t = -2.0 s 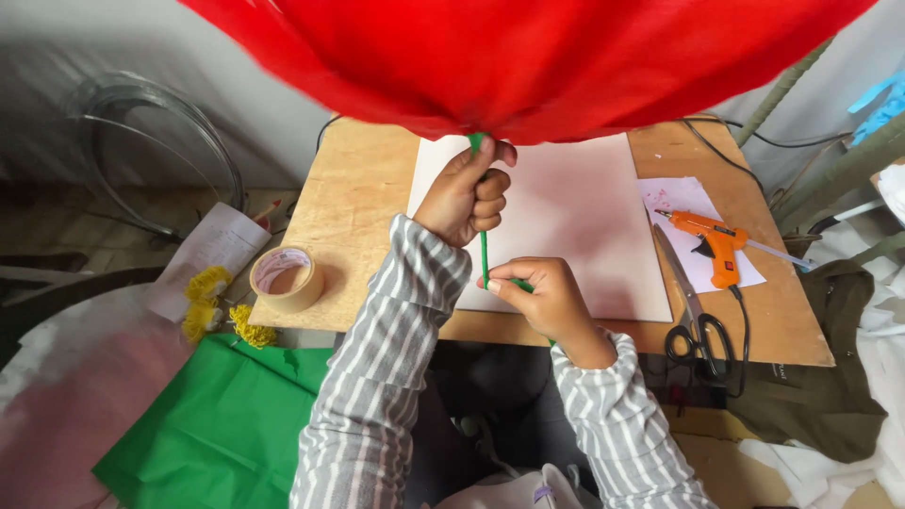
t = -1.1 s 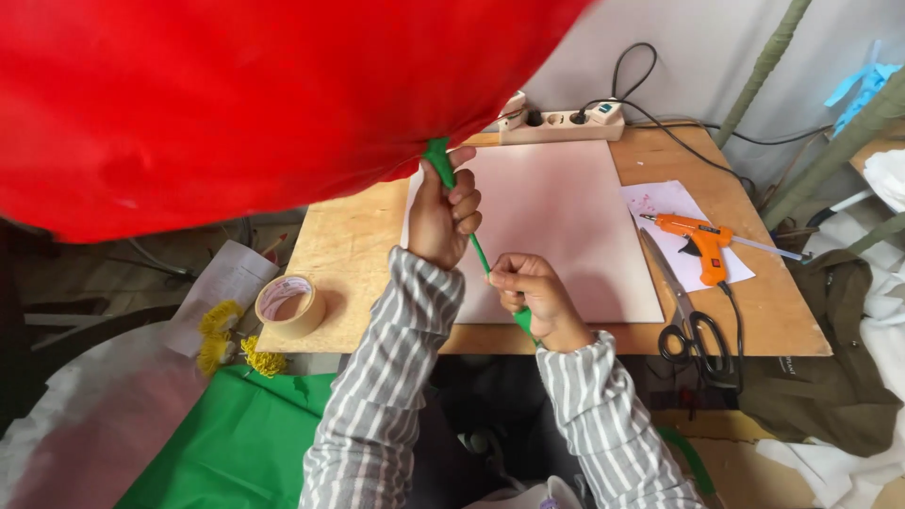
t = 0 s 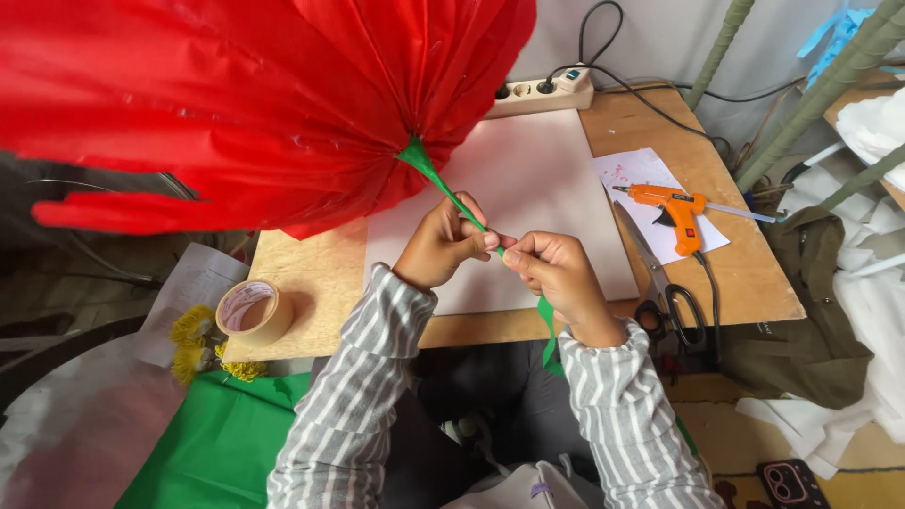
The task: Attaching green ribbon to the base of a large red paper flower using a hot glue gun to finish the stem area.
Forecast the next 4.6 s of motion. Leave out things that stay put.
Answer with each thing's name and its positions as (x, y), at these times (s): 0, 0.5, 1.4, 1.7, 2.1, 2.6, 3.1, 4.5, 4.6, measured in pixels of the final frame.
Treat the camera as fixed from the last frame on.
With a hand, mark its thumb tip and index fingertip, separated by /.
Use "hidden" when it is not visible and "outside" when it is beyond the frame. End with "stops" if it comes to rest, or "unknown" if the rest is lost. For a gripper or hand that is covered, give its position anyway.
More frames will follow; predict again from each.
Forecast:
large red paper flower: (283, 106) (272, 126) (243, 173) (245, 184) (242, 195) (246, 213) (249, 214) (258, 216) (259, 216)
green ribbon strip: (546, 314) (559, 314) (519, 313) (519, 317) (519, 323) (511, 318) stops
orange hot glue gun: (674, 209) (674, 209) (665, 202) (672, 201) (693, 187) (591, 236) (585, 242) (596, 245) (596, 244)
left hand: (497, 241)/(487, 223) (510, 234)/(498, 223) (486, 211)/(468, 202) (487, 213)/(470, 204) (492, 211)/(479, 198) (498, 211)/(483, 201) (498, 214)/(485, 204) stops
right hand: (507, 252)/(511, 260) (515, 252)/(538, 254) (657, 223)/(678, 232) (677, 225)/(681, 233) (691, 228)/(688, 218) (604, 255)/(581, 250) (581, 273)/(579, 251) (597, 275)/(599, 259) (597, 274)/(599, 258)

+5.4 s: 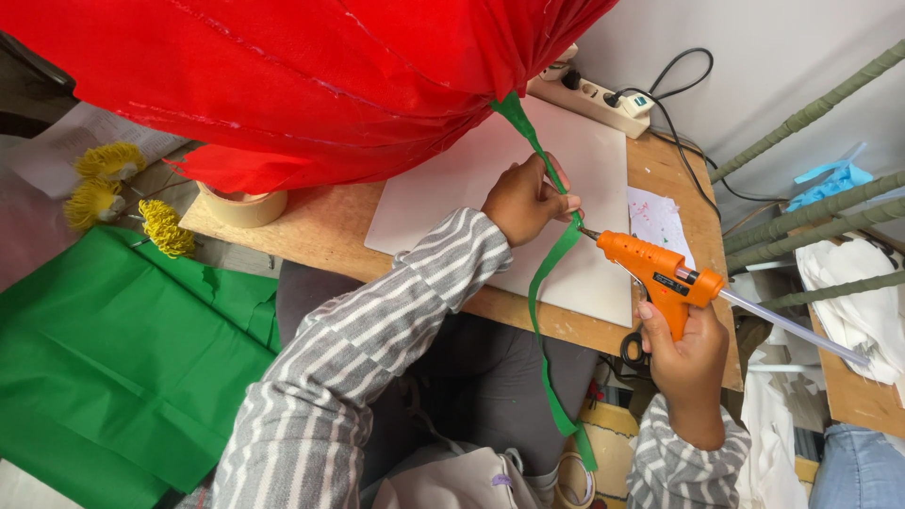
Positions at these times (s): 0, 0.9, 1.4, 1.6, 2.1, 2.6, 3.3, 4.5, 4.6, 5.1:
large red paper flower: (318, 78) (317, 77) (296, 80) (289, 92) (294, 91) (317, 94) (376, 64) (306, 92) (300, 97) (323, 50)
green ribbon strip: (533, 304) (536, 303) (546, 302) (551, 287) (584, 238) (576, 235) (640, 297) (584, 297) (582, 308) (579, 275)
orange hot glue gun: (665, 279) (705, 261) (696, 273) stops
left hand: (577, 202)/(568, 189) (577, 202)/(568, 190) (574, 192)/(563, 181) (576, 192)/(562, 181) (574, 183)/(560, 175) (574, 197)/(560, 188) (594, 228)/(583, 215) (614, 201)/(604, 187) (613, 200)/(603, 185) (599, 187)/(583, 178)
right hand: (650, 304)/(656, 296) (703, 270)/(696, 281) (590, 265)/(639, 253) (533, 248)/(589, 237) (584, 255)/(592, 231) (577, 258)/(574, 267) (642, 223)/(641, 217) (580, 325)/(566, 286) (633, 319)/(622, 264) (574, 249)/(560, 255)

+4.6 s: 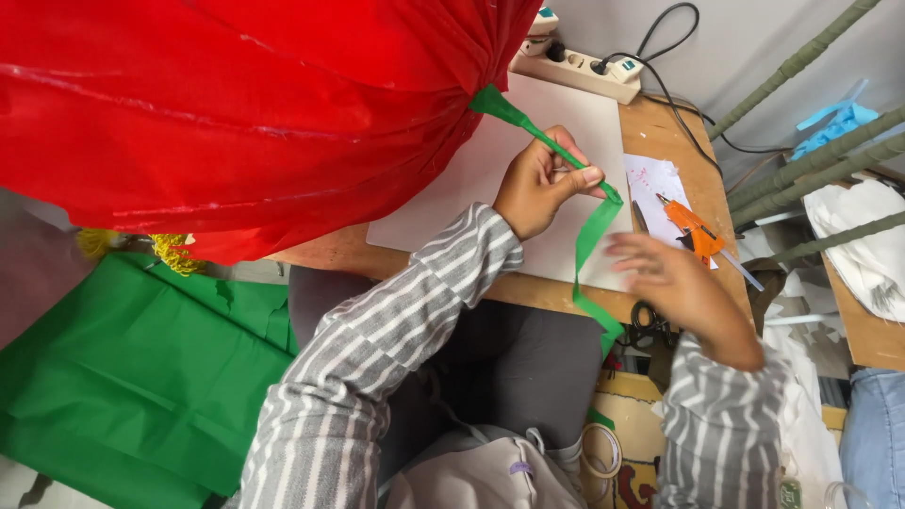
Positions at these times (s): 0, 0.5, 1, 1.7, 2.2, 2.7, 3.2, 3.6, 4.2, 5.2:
large red paper flower: (276, 106) (293, 56) (292, 102) (332, 89) (333, 73) (318, 96) (320, 93) (332, 85) (338, 78) (375, 73)
green ribbon strip: (578, 283) (573, 250) (583, 265) (590, 304) (582, 259) (579, 295) (577, 305) (563, 306) stops
left hand: (597, 172)/(587, 158) (584, 160)/(568, 153) (584, 195)/(574, 186) (603, 219)/(595, 209) (598, 207)/(591, 199) (600, 201)/(591, 192) (601, 213)/(593, 203) (598, 213)/(590, 203) (598, 216)/(592, 206) (599, 225)/(594, 212)
right hand: (632, 288)/(616, 234) (566, 225)/(553, 233) (575, 233)/(550, 244) (608, 220)/(614, 237) (593, 254)/(600, 272) (700, 276)/(692, 267) (611, 224)/(602, 234) (629, 229)/(600, 241) (652, 230)/(596, 241) (613, 251)/(596, 252)

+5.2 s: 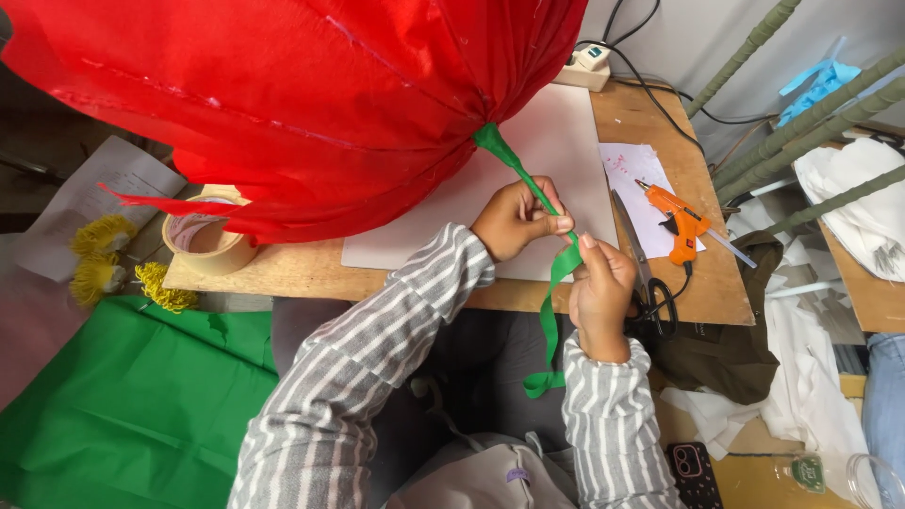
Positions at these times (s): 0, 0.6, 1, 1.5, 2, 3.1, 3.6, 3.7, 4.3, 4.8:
large red paper flower: (325, 99) (322, 100) (324, 97) (367, 88) (330, 88) (315, 108) (312, 121) (311, 124) (308, 138) (308, 137)
green ribbon strip: (549, 314) (542, 313) (538, 310) (535, 311) (505, 304) (544, 305) stops
black-handled scissors: (641, 266) (641, 266) (641, 266) (641, 266) (641, 266) (640, 269) (649, 295) (648, 302) (632, 314) (632, 309)
left hand: (571, 224)/(566, 212) (575, 229)/(566, 215) (571, 226)/(561, 214) (565, 231)/(557, 217) (555, 204)/(547, 198) (570, 199)/(559, 190) (568, 191)/(547, 187) (568, 191)/(549, 188) (567, 193)/(547, 190) (563, 195)/(555, 190)
right hand: (595, 246)/(578, 248) (590, 238)/(573, 263) (602, 231)/(565, 245) (574, 240)/(558, 256) (526, 264)/(535, 257) (631, 312)/(662, 282) (678, 329)/(685, 304) (679, 334)/(688, 313) (683, 348)/(675, 338) (656, 338)/(665, 337)

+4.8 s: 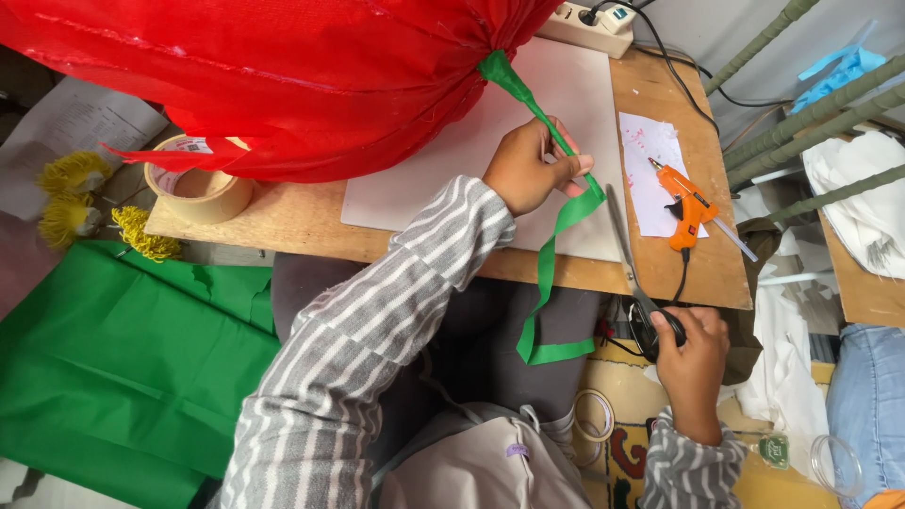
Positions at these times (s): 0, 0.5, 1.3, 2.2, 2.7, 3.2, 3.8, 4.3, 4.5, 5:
large red paper flower: (311, 73) (319, 71) (340, 74) (369, 102) (366, 99) (363, 95) (351, 95) (345, 96) (344, 98) (334, 99)
green ribbon strip: (546, 276) (542, 275) (536, 278) (544, 284) (543, 283) (535, 286) (536, 287) (533, 287) (532, 289) (509, 307)
black-handled scissors: (635, 287) (727, 277) (723, 312) (632, 278) (623, 270) (622, 273) (609, 265) (610, 264) (606, 263) (595, 253)
left hand: (585, 161)/(576, 155) (584, 163)/(563, 158) (586, 162)/(568, 160) (588, 177)/(557, 176) (584, 184)/(555, 186) (583, 184)/(556, 185) (583, 184)/(556, 186) (582, 187)/(555, 190) (581, 187)/(553, 190) (573, 183)/(558, 179)
right hand: (655, 317)/(663, 316) (721, 323)/(700, 316) (688, 369)/(686, 333) (616, 350)/(638, 297) (607, 335)/(629, 283) (606, 339)/(629, 284) (588, 333)/(618, 275) (586, 325)/(619, 273) (579, 317)/(608, 284) (570, 300)/(602, 245)

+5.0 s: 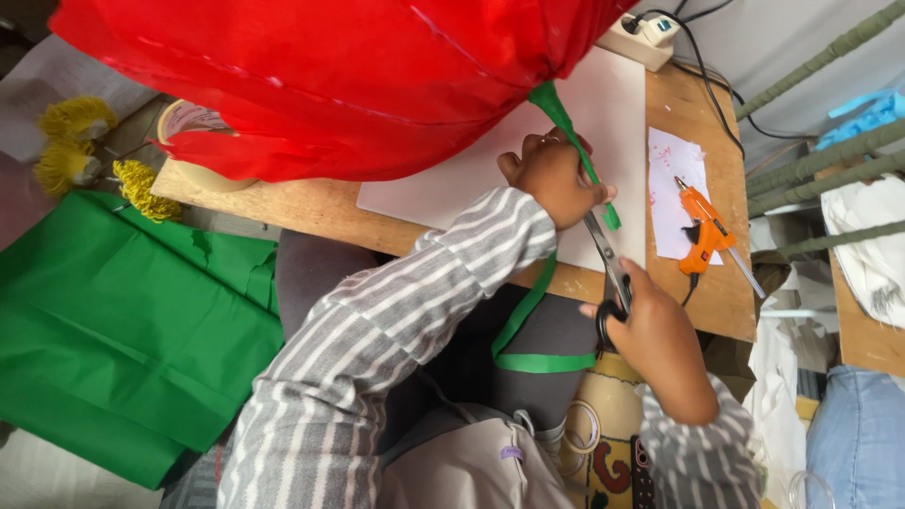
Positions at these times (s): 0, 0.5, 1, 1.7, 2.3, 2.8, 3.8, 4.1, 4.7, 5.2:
large red paper flower: (368, 76) (383, 52) (384, 38) (407, 44) (407, 49) (414, 53) (417, 53) (416, 53) (415, 51) (408, 51)
orange hot glue gun: (706, 226) (706, 226) (707, 226) (790, 236) (702, 284) (687, 275) (685, 272) (685, 276) (683, 269) (687, 279)
black-handled scissors: (614, 269) (582, 252) stops
left hand: (604, 195)/(589, 189) (594, 192)/(587, 185) (609, 188)/(581, 187) (604, 185)/(573, 183) (602, 190)/(574, 185) (601, 190)/(568, 184) stops
right hand: (584, 314)/(624, 263) (583, 291)/(589, 243) (688, 248)/(710, 267) (762, 283)/(746, 261) (669, 309)/(672, 292) (659, 303)/(663, 294) (657, 300)/(661, 295) (659, 306)/(662, 302) (658, 298)/(659, 293) (662, 308)/(663, 298)

